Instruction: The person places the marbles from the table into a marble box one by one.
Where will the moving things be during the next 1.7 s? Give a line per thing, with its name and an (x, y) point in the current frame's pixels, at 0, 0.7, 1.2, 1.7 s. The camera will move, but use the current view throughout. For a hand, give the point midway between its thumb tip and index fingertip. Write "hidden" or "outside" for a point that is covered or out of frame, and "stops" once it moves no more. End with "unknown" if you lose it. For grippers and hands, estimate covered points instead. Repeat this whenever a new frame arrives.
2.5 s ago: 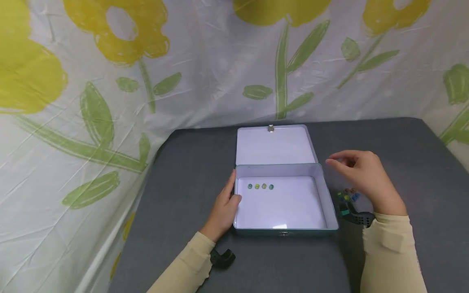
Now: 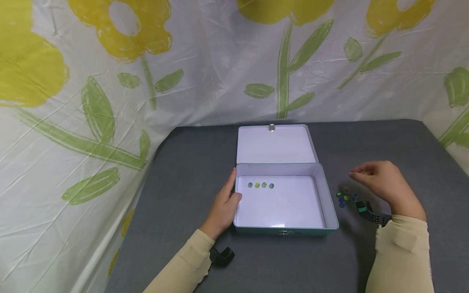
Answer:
red glass marble: (351, 174) (331, 166) (308, 165) (285, 167)
right hand: (346, 174) (326, 166) (303, 167) (281, 169)

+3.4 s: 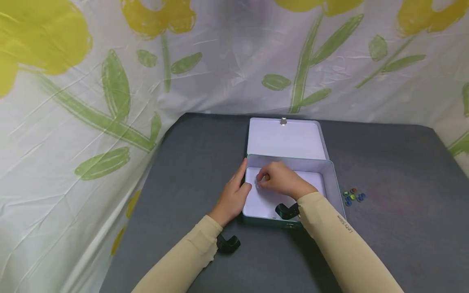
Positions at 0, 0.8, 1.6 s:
right hand: (255, 183) (254, 185) (260, 170)

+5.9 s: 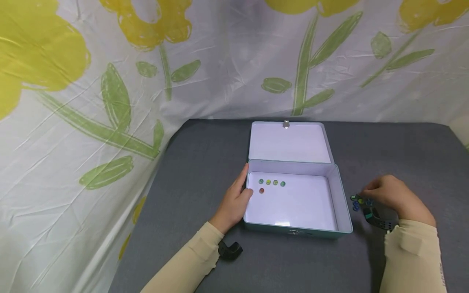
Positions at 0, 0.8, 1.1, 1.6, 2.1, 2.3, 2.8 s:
red glass marble: (361, 195) (361, 186) (360, 182) (360, 175) (342, 169) (337, 167) (318, 163)
right hand: (360, 194) (360, 185) (358, 183) (356, 176) (340, 169) (334, 167) (315, 165)

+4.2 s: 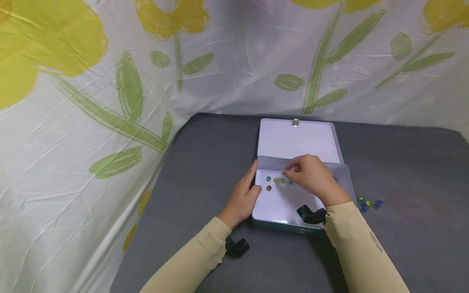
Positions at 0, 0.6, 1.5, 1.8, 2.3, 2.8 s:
red glass marble: (284, 173) (277, 185) stops
right hand: (280, 174) (274, 186) (273, 185) (273, 182) (281, 171) (290, 166)

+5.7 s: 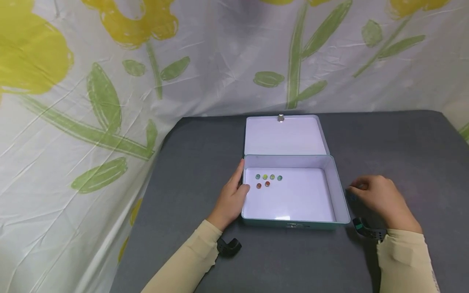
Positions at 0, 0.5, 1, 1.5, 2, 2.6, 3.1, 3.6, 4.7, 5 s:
green glass marble: (348, 190) (348, 186) (348, 173) (350, 159) (335, 154) (309, 154) (289, 157) (275, 165) (271, 182) (271, 183)
right hand: (344, 189) (345, 185) (345, 173) (348, 159) (334, 154) (307, 156) (287, 158) (271, 167) (267, 183) (268, 184)

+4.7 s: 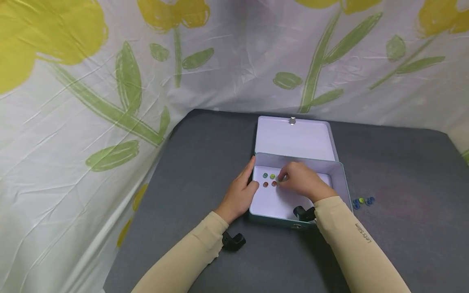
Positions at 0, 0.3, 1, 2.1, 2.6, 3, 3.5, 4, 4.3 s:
right hand: (275, 183) (276, 184) (277, 177) (302, 165) (337, 164) (362, 168) (377, 182) (372, 199) (370, 199)

